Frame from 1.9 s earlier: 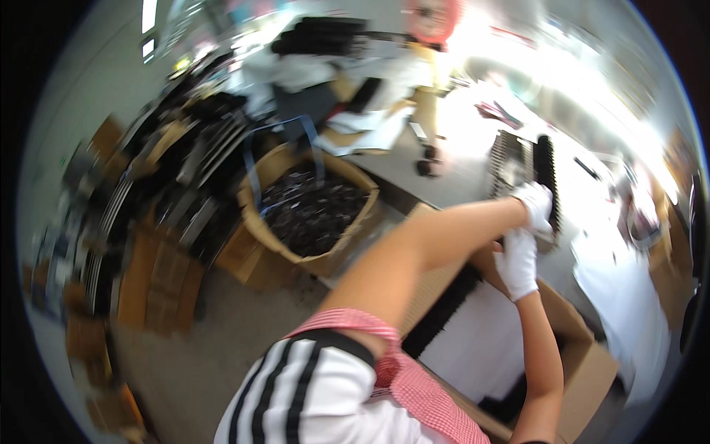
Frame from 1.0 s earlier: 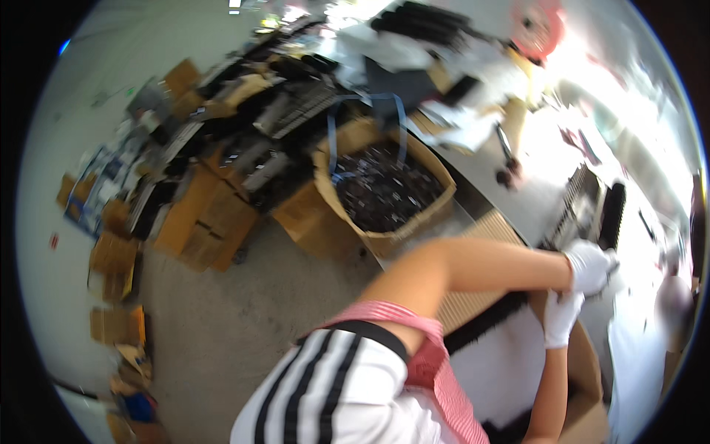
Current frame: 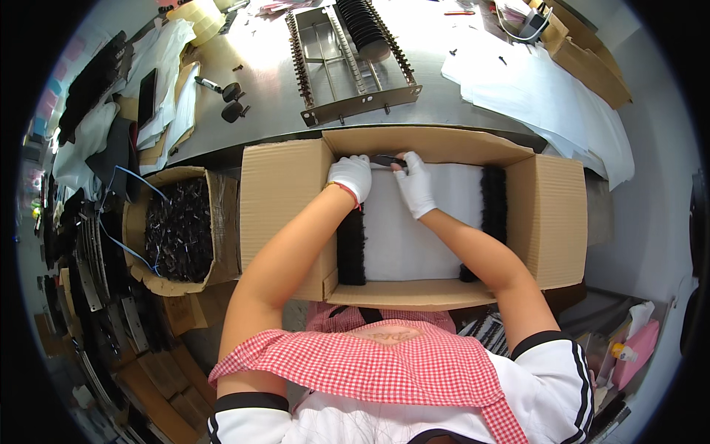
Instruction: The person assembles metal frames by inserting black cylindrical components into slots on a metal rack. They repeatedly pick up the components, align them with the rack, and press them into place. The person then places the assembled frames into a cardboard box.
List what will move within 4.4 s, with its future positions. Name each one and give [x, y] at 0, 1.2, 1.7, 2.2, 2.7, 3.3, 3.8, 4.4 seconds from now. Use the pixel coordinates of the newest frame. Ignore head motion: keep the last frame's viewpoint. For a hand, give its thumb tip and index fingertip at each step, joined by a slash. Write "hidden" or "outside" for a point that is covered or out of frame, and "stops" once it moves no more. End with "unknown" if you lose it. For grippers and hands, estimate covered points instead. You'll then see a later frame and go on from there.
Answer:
small stack of dark lenses: [386, 161] [349, 169] hidden hidden hidden hidden hidden hidden
thick stack of dark lenses: [364, 28] [364, 28] [364, 28] [361, 21] [360, 20] [353, 19] [354, 10] [346, 81]
left hand: [358, 175]/[357, 163] [357, 202]/[350, 179] [364, 66]/[355, 37] [382, 68]/[362, 57] [341, 63]/[332, 57] [357, 49]/[337, 22] [366, 40]/[358, 38] [345, 66]/[342, 74]
right hand: [394, 165]/[399, 158] [360, 167]/[363, 164] [357, 130]/[357, 118] [338, 121]/[348, 119] [338, 102]/[371, 58] [335, 93]/[335, 71] [344, 95]/[340, 73] [328, 94]/[349, 45]

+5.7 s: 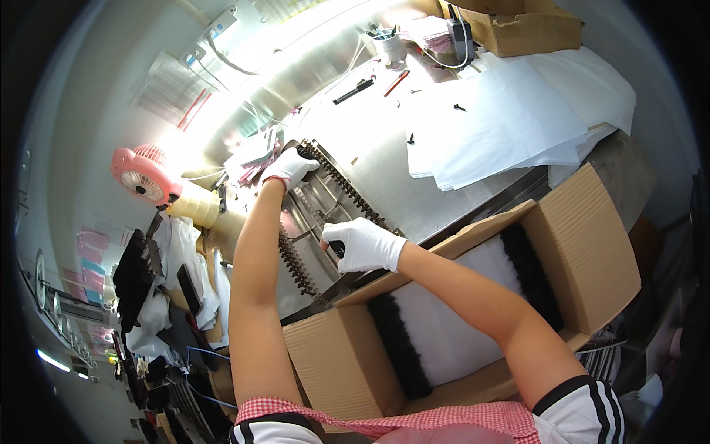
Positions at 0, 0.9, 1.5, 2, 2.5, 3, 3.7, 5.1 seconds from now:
thick stack of dark lenses: [337, 248] [331, 232] [332, 237] [313, 313] [333, 437] outside stops
left hand: [315, 163]/[307, 168] [318, 224]/[323, 234] [311, 149]/[312, 153] [296, 330]/[296, 333] [329, 421]/[330, 412] [360, 428]/[357, 414] [368, 425]/[359, 407] [363, 424]/[354, 408]
right hand: [341, 260]/[326, 247] [330, 248]/[318, 212] [330, 249]/[323, 222] [335, 306]/[310, 274] [355, 432]/[318, 429] [375, 443]/outside [380, 440]/[326, 440] [370, 443]/outside

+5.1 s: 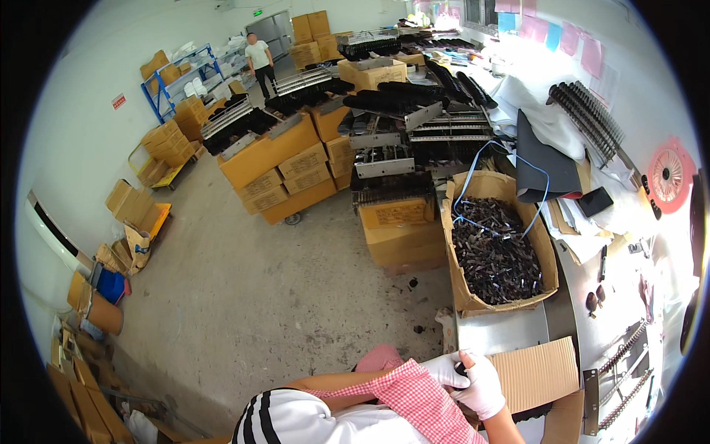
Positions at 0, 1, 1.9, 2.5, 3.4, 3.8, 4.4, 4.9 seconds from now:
thick stack of dark lenses: [460, 370] [456, 367] [456, 365] [457, 367] [464, 361] [469, 356] [464, 365] [460, 351]
left hand: [471, 382]/[479, 369] [461, 355]/[474, 353] [458, 357]/[469, 353] [458, 346]/[469, 349] [468, 364]/[480, 354] [464, 376]/[470, 346] [469, 377]/[479, 350] [463, 348]/[459, 338]
right hand: [443, 382]/[457, 352] [443, 385]/[462, 350] [445, 384]/[462, 352] [450, 380]/[463, 350] [445, 382]/[467, 347] [461, 369]/[481, 352] [452, 376]/[469, 355] [450, 373]/[472, 350]

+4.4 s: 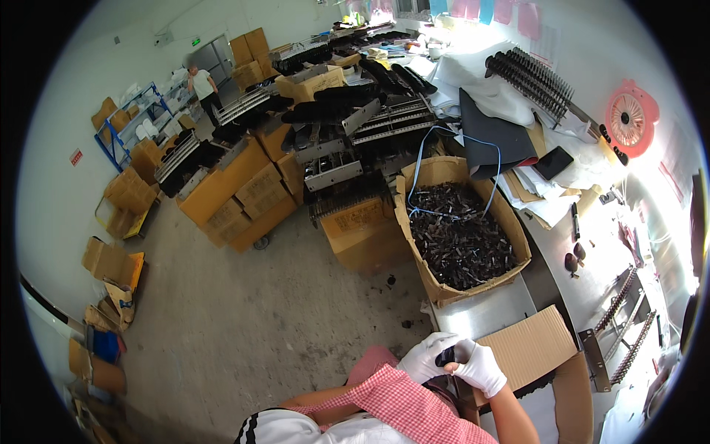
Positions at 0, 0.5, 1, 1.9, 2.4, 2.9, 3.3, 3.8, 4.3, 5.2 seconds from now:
thick stack of dark lenses: [447, 356] [441, 343] [444, 363] [465, 389] [487, 435] [470, 429] stops
slotted metal rack: [618, 326] [618, 326] [618, 326] [618, 326] [618, 326] [618, 326] [618, 326] [632, 324] [658, 280] [568, 168]
left hand: [457, 366]/[459, 338] [444, 339]/[439, 329] [455, 362]/[461, 349] [453, 407]/[491, 348] [504, 415]/[522, 410] [468, 417]/[471, 420] [472, 435]/[477, 423] [547, 383]/[564, 371] [627, 285]/[638, 228] [550, 192]/[539, 138]
right hand: [439, 368]/[454, 343] [437, 366]/[454, 338] [435, 379]/[436, 340] [466, 395]/[474, 388] outside/[491, 437] outside/[473, 433] [537, 418]/[542, 411] [605, 340]/[614, 340] unknown

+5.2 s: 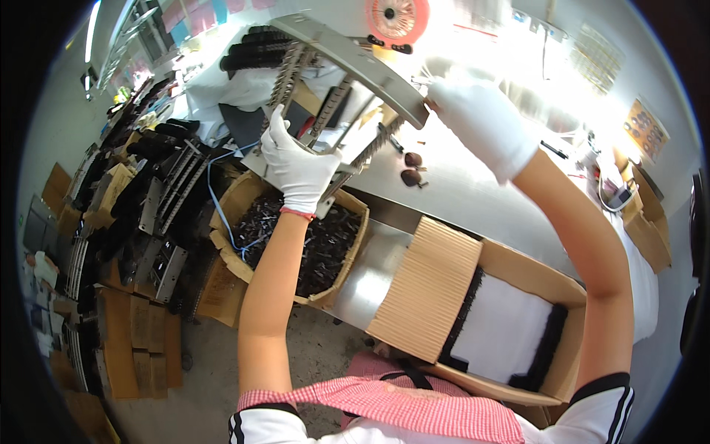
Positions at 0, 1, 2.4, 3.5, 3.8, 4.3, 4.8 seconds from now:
slotted metal rack: [333, 111] [251, 206] [480, 281] [655, 81] hidden hidden hidden
left hand: [332, 147]/[282, 110] [253, 220]/[249, 173] [449, 291]/[489, 228] [477, 243]/[475, 211] [448, 333]/[454, 302] [452, 329]/[463, 308] [417, 364]/[418, 345]
right hand: [437, 107]/[437, 107] [534, 139]/[520, 143] [634, 368]/[623, 365] unknown

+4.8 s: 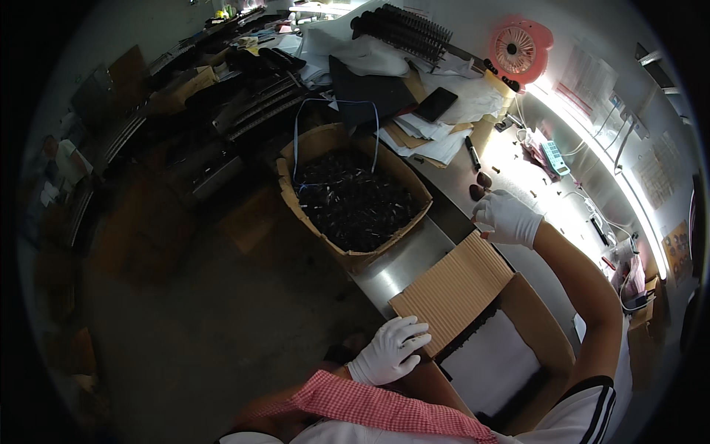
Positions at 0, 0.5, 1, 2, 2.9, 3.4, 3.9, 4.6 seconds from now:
metal rack full of dark lenses: [404, 33] [404, 33] [408, 35] [441, 55] [443, 47] [484, 53] [542, 134] [593, 261]
left hand: [414, 355]/[426, 336] [290, 328]/[296, 317] [255, 302]/[256, 294] [251, 306]/[249, 313] [248, 294]/[246, 296] [243, 294]/[245, 293] [245, 269]/[251, 266] [431, 299]/[453, 293]
right hand: [483, 237]/[479, 221] [395, 143]/[396, 129] [443, 50]/[447, 51] [477, 96]/[479, 96] [481, 81]/[482, 84] [510, 72]/[511, 78] [647, 249]/[641, 243] [633, 263]/[630, 268]

